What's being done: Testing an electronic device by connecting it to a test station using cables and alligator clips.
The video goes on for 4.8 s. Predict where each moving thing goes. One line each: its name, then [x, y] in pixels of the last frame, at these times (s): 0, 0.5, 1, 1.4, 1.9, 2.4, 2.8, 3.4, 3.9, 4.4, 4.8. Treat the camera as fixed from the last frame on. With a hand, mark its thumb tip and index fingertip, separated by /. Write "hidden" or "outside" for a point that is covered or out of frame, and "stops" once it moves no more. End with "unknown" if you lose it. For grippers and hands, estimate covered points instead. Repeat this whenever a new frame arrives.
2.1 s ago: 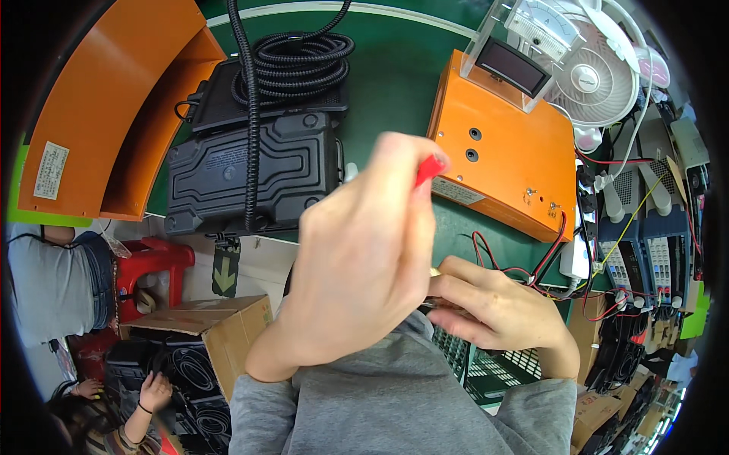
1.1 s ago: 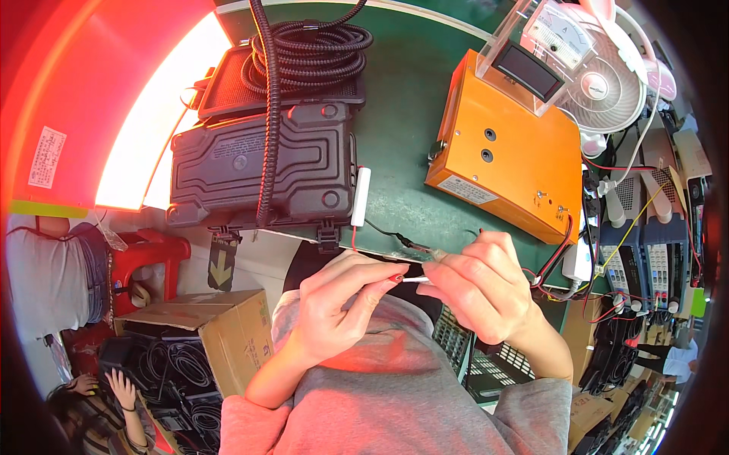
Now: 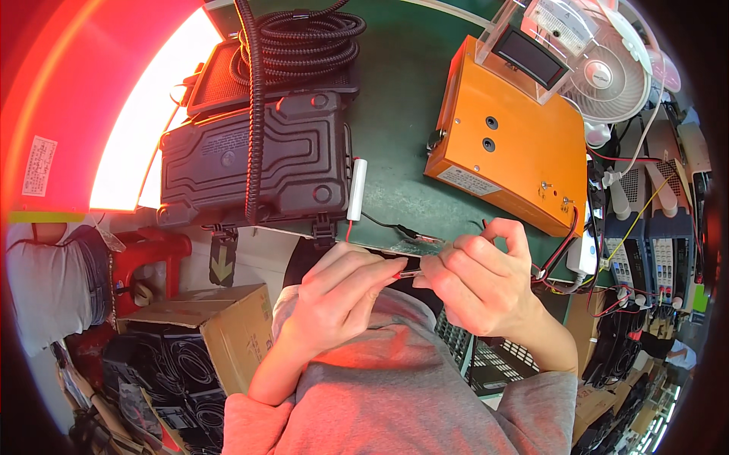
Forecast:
black case with solar panel: [253, 157] [253, 157] [253, 157] [253, 157] [269, 155] [341, 170] [363, 169] [339, 164] [360, 160] [352, 162] [354, 162]
coiled black corrugated cable: [298, 45] [298, 45] [298, 45] [298, 45] [295, 44] [301, 65] [303, 62] [290, 62] [310, 55] [307, 55] [304, 54]
red lead with white fuse holder: [357, 190] [357, 190] [428, 168] stops
alligator clip with clear sleeve: [412, 273] [410, 275] [482, 315] [482, 315] [482, 315] [482, 315] [482, 315] [482, 315] [482, 315] hidden hidden
left hand: [385, 277]/[398, 258] [384, 283]/[399, 263] [360, 263]/[366, 232] [197, 236]/[135, 191] [250, 201]/[261, 86] [325, 222]/[352, 104] [334, 221]/[363, 99] [319, 229]/[367, 79] [317, 231]/[370, 75] [310, 236]/[350, 77] [310, 233]/[346, 76]
right hand: [422, 281]/[436, 265] [434, 282]/[437, 278] [464, 308]/[484, 242] [428, 309]/[427, 295] [412, 335]/[394, 326] [377, 283]/[361, 251] [368, 284]/[352, 250] [485, 275]/[495, 221] [549, 173]/[553, 152] [339, 266]/[348, 243] [332, 265]/[336, 253]

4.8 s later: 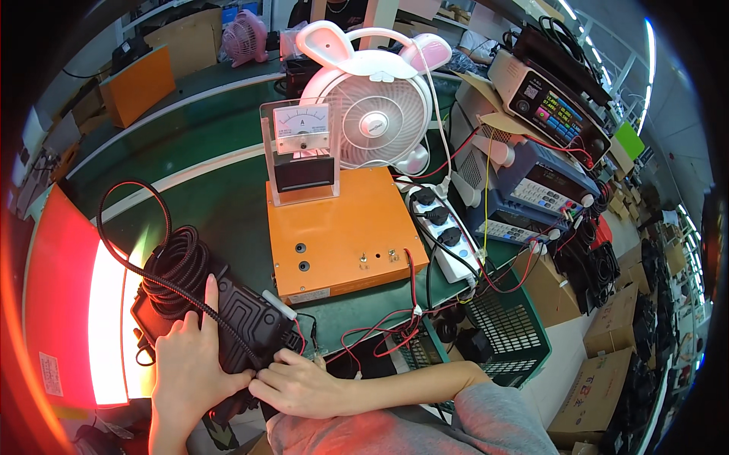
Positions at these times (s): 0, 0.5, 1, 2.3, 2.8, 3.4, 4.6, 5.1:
coiled black corrugated cable: [174, 273] [173, 273] [179, 278] [292, 255] [262, 256] [252, 233] stops
left hand: [241, 377]/[202, 276] [248, 380]/[211, 278] [256, 372]/[222, 306] [255, 377]/[220, 293] [258, 378]/[223, 298] [255, 380]/[219, 296] stops
right hand: [266, 391]/[262, 382] [293, 421]/[291, 403] [204, 304]/[186, 269] [244, 269]/[277, 220] [218, 289]/[245, 246] [302, 175]/[313, 161] [392, 277]/[402, 242] [378, 281]/[381, 233]

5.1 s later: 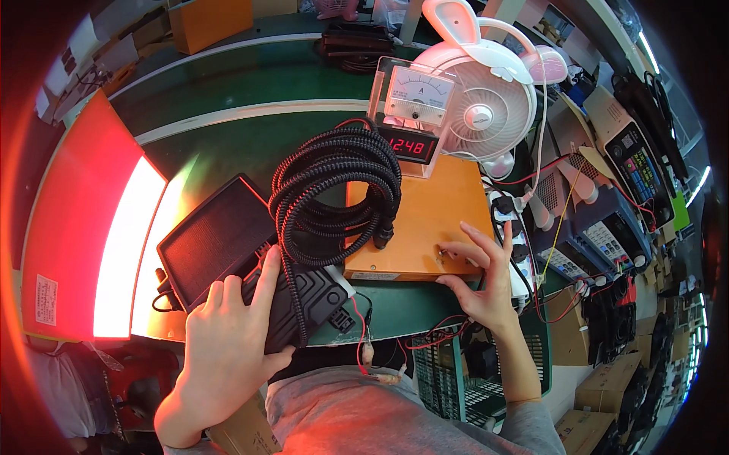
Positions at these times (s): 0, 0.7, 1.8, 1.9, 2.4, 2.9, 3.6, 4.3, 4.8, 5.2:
black case with solar panel: [279, 296] [274, 313] [199, 300] [192, 280] [140, 253] [145, 252] [187, 309] [225, 326] stops
coiled black corrugated cable: [336, 193] [342, 190] [300, 130] [302, 128] [312, 121] stops
red lead with white fuse holder: [339, 281] [339, 281] [339, 281] [339, 281] [339, 281] [339, 281] [269, 250] [288, 248] [295, 277] [303, 291]
alligator clip with clear sleeve: [386, 377] [386, 377] [386, 377] [386, 377] [333, 333] [275, 275] [331, 310] [323, 280] [383, 327] [396, 341]
alligator clip with clear sleeve: [368, 354] [368, 354] [368, 354] [368, 354] hidden hidden hidden [332, 311] [337, 328] [337, 328]
left hand: [280, 353]/[270, 254] [192, 354]/[165, 321] [151, 351]/[154, 325] [136, 329]/[145, 306] [98, 285]/[107, 270] [102, 281]/[110, 266] [130, 341]/[143, 316] [330, 383]/[337, 373] [332, 343]/[334, 322] [347, 348]/[343, 337]
right hand: [441, 277]/[464, 232] [354, 194]/[359, 175] [282, 118]/[295, 83] [271, 132]/[269, 91] [280, 279]/[267, 241] [300, 282]/[285, 247] [329, 304]/[308, 266] [335, 333]/[340, 301] [378, 339]/[369, 326] [384, 348]/[385, 339]

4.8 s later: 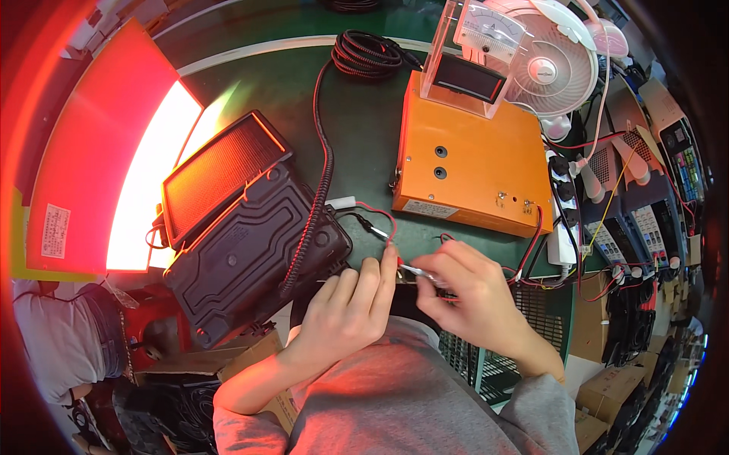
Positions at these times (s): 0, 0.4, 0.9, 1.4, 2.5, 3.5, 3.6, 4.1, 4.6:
red lead with white fuse holder: [341, 204] [348, 220] [350, 221] [352, 229] [359, 238] stops
alligator clip with clear sleeve: [424, 274] [435, 291] [419, 288] [452, 296] hidden hidden hidden hidden hidden
alligator clip with clear sleeve: [387, 243] [387, 243] [387, 243] [387, 243] [405, 283] [402, 279] [402, 279] [410, 289] [413, 289]
left hand: [373, 282]/[378, 258] [388, 290]/[386, 276] [381, 293]/[389, 275] [372, 304]/[371, 293] [375, 283]/[383, 259] [375, 282]/[375, 273] [377, 282]/[372, 279] [384, 292]/[375, 296] [379, 295]/[373, 293]
right hand: [424, 283]/[417, 266] [428, 294]/[432, 283] [434, 295]/[435, 286] [452, 306]/[463, 291] [410, 293]/[414, 277] [401, 292]/[414, 294] [403, 292]/[415, 295] [413, 300]/[424, 303] [422, 303]/[427, 300]

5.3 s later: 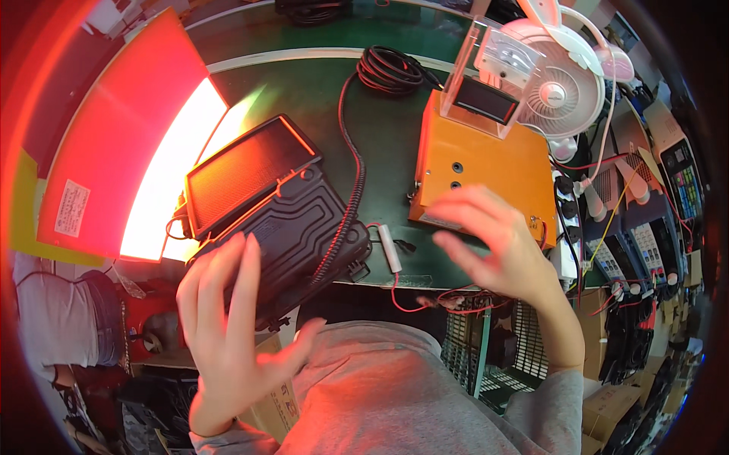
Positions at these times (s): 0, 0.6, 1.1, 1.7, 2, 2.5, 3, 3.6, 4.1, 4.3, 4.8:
black case with solar panel: [279, 239] [236, 126] [268, 63] [379, 17] [382, 5] stops
coiled black corrugated cable: [391, 71] [376, 67] [353, 90] outside stops
red lead with white fuse holder: [390, 248] [369, 107] [338, 9] outside stops
black case with solar panel: [313, 9] [313, 9] [313, 9] [313, 9] outside outside outside [316, 146] [261, 143] [232, 171] [252, 198]
coiled black corrugated cable: hidden hidden hidden hidden hidden hidden [325, 22] [267, 235] [313, 205] [359, 178] [336, 101]
red lead with white fuse holder: hidden hidden outside outside outside outside hidden [268, 76] [253, 166] [250, 206] [253, 297]
left hand: [304, 321]/[255, 245] [227, 164]/[203, 115] [245, 92]/[262, 72] [360, 35]/[365, 38] [311, 13]/outside [287, 22]/outside outside [199, 247]/[223, 219] [269, 268]/[269, 238] [343, 319]/[316, 254] [434, 185]/[439, 168]
right hand: [440, 238]/[435, 210] [369, 50]/[379, 46] outside/[341, 2] [379, 67]/[370, 18] [425, 123]/[402, 63] [445, 158]/[424, 94] [478, 190]/[457, 86] [337, 328]/[327, 203] [352, 248]/[385, 152] [346, 150]/[373, 98] [331, 95]/[296, 83]

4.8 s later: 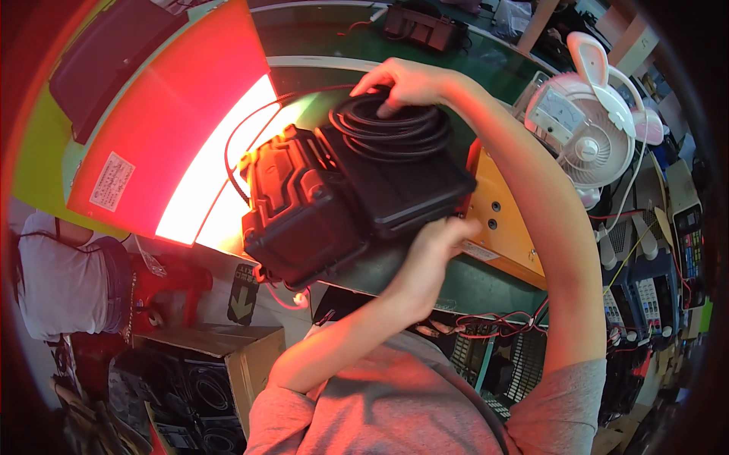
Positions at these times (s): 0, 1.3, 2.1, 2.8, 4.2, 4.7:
coiled black corrugated cable: [391, 123] [366, 126] stops
red lead with white fuse holder: [298, 299] [321, 303] [334, 312] [327, 306] [314, 294] [312, 274]
alligator clip with clear sleeve: hidden [395, 333] [428, 304] [398, 319] [351, 303] [347, 304]
left hand: [475, 224]/[478, 206] [337, 351]/[338, 337] [375, 353]/[371, 351] [379, 325]/[387, 319] [336, 302]/[336, 297] [339, 303]/[339, 299]
right hand: [388, 116]/[355, 98] [403, 347]/[397, 330] [420, 316]/[418, 301] [407, 322]/[399, 310] [365, 308]/[357, 298] [365, 312]/[359, 303]

